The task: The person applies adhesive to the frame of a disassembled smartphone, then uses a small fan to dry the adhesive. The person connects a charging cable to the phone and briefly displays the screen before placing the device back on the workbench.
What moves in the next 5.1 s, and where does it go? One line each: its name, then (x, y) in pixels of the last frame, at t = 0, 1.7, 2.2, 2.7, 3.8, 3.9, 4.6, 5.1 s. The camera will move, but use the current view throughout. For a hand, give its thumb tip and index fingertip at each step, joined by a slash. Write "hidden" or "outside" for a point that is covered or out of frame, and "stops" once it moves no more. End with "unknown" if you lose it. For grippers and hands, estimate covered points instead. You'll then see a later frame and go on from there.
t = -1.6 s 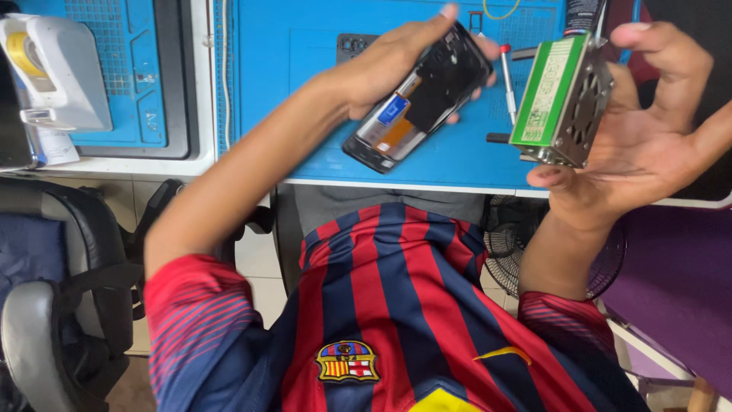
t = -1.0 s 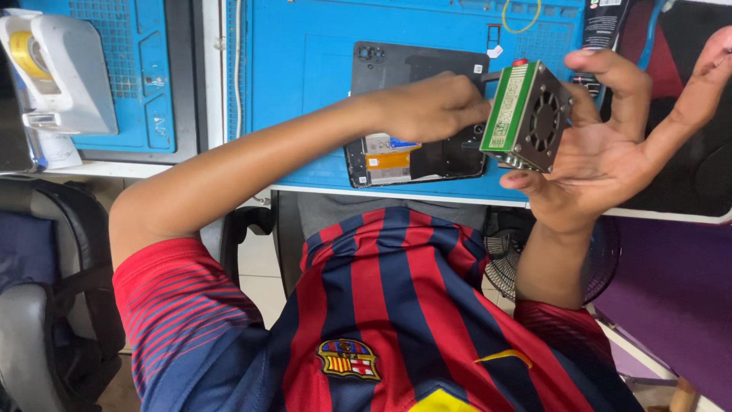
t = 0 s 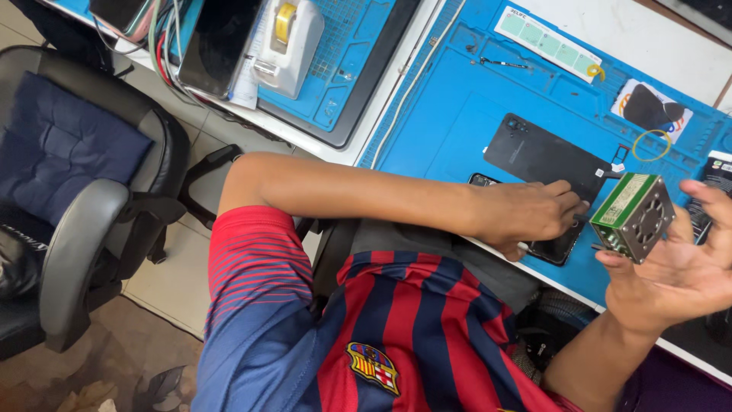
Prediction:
opened smartphone with exposed battery: (526, 222) (517, 202) stops
small metal fan box with green label: (633, 217) (579, 220) (635, 232) (635, 231) (604, 256) (594, 249) (598, 240) (554, 192)
light gray charging cable: hidden hidden hidden hidden (410, 149) (397, 152) (396, 155) (311, 153)
left hand: (509, 255)/(578, 208) (179, 95)/(169, 97) unknown
right hand: (598, 248)/(715, 221) (553, 247)/(641, 202) (600, 261)/outside (600, 265)/outside (570, 288)/outside (567, 280)/outside (569, 277)/outside (526, 229)/(687, 166)

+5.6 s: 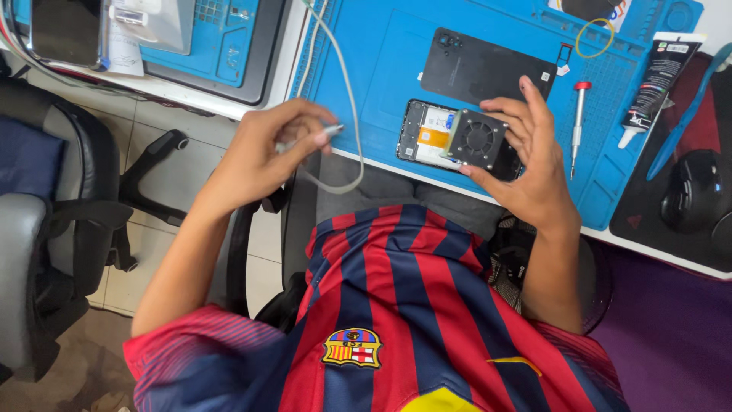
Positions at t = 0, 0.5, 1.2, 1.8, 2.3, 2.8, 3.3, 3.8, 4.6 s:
small metal fan box with green label: (475, 141) (480, 143) hidden hidden (471, 139) (477, 137) (477, 137) (476, 138) (499, 130)
light gray charging cable: (353, 112) (338, 90) (333, 77) (334, 75) (338, 71) (352, 68) (347, 70) (327, 74) (331, 76)
left hand: (321, 135)/(327, 122) (366, 139)/(381, 115) (383, 132)/(394, 116) (387, 136)/(398, 123) (395, 135)/(403, 122) (404, 130)/(406, 113) (398, 129)/(414, 88) (387, 123)/(414, 64) (418, 150)/(430, 77)
right hand: (461, 171)/(524, 78) (457, 184)/(490, 85) (418, 169)/(436, 51) (423, 171)/(430, 53) (447, 176)/(453, 63) (450, 177)/(467, 58) (445, 185)/(471, 54) (457, 167)/(481, 77) (474, 155)/(519, 61)

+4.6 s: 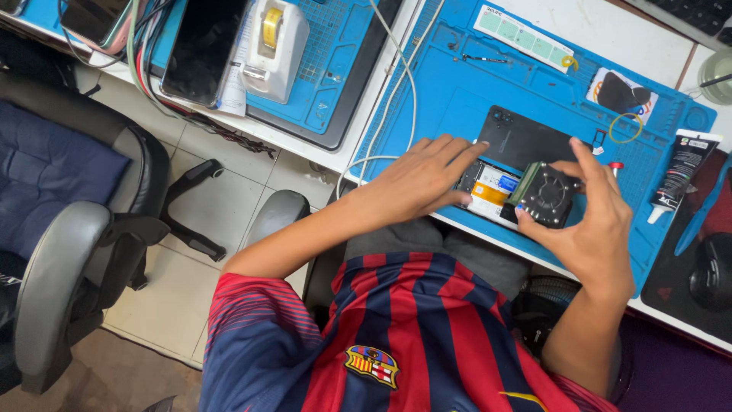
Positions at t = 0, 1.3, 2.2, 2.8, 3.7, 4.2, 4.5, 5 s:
small metal fan box with green label: (543, 195) (532, 173) (534, 175) (535, 177) (550, 166) (520, 180) (519, 178) (600, 194)
left hand: (465, 203)/(484, 143) (522, 207)/(549, 137) (523, 208)/(553, 139) (512, 211)/(550, 139) (451, 219)/(506, 128) (450, 206)/(506, 126) stops
right hand: (516, 213)/(567, 139) (608, 172)/(606, 177) (607, 175)/(614, 187) (516, 202)/(606, 135) (520, 194)/(606, 128) (502, 200)/(581, 131) (501, 199)/(578, 132) (570, 211)/(664, 165)

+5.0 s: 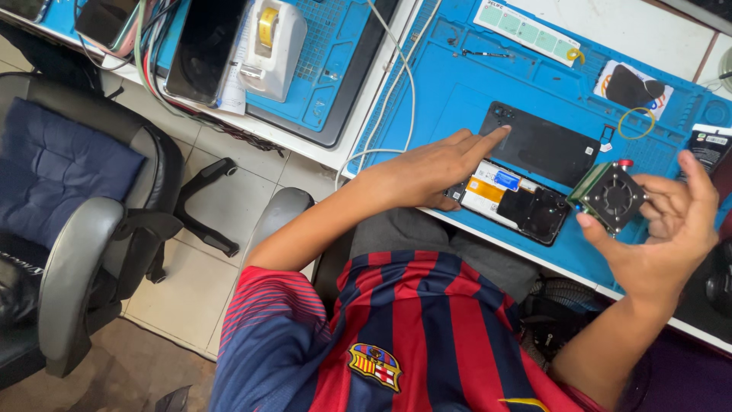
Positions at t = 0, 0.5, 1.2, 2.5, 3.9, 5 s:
small metal fan box with green label: (609, 197) (518, 198) (537, 175) (516, 192) (545, 145) (539, 147)
left hand: (452, 206)/(505, 125) (450, 204)/(506, 126) (447, 208)/(502, 126) (452, 208)/(510, 126) (514, 189)/(533, 100) (516, 179)/(528, 100)
right hand: (578, 214)/(676, 167) (496, 221)/(567, 148) (508, 203)/(600, 127) (499, 212)/(582, 137) (533, 171)/(555, 122) (528, 177)/(554, 125)

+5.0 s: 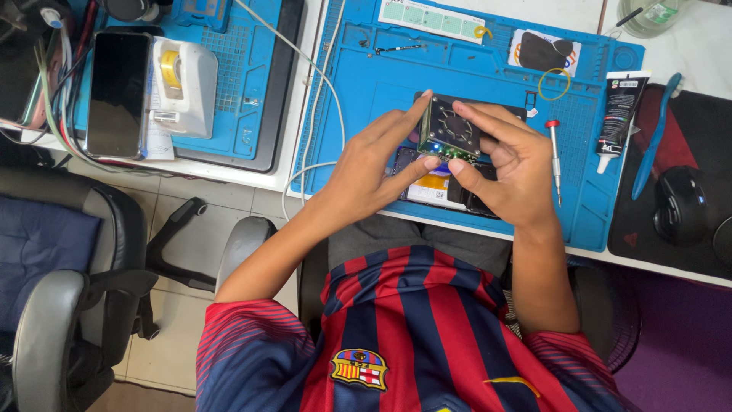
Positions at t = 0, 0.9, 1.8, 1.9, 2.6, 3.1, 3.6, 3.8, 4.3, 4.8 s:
right hand: (450, 160)/(459, 106) (446, 157)/(457, 103) (444, 156)/(455, 101) (444, 156)/(455, 102) (444, 156)/(454, 102) (443, 157)/(456, 100) (445, 159)/(459, 99) (446, 158)/(461, 96) (445, 157)/(460, 95) (440, 173)/(454, 100)

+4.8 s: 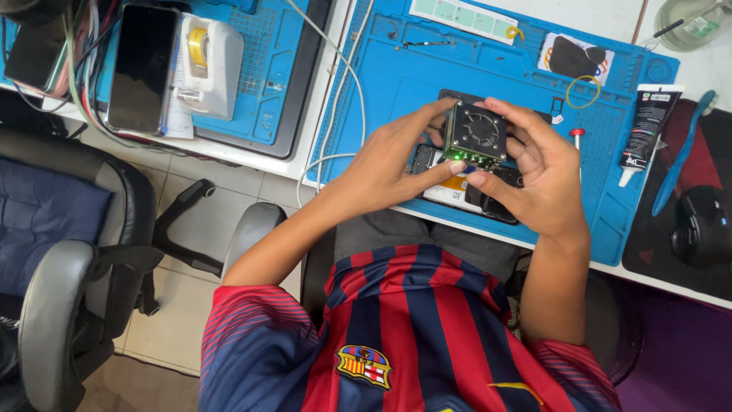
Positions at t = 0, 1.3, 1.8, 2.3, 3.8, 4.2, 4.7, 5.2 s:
small metal fan box with green label: (475, 135) (457, 160) (481, 148) (554, 164) (549, 136) (585, 175) (476, 156) (486, 129)
left hand: (460, 173)/(454, 96) (422, 205)/(450, 114) (423, 205)/(455, 113) (423, 201)/(460, 115) (414, 200)/(455, 124) (414, 199)/(454, 123) (415, 198)/(452, 125) (415, 198)/(439, 139)
right hand: (467, 175)/(490, 102) (450, 197)/(471, 123) (470, 186)/(494, 117) (534, 195)/(569, 137) (527, 171)/(564, 112) (565, 204)/(599, 152) (469, 191)/(492, 128) (467, 173)/(493, 107)

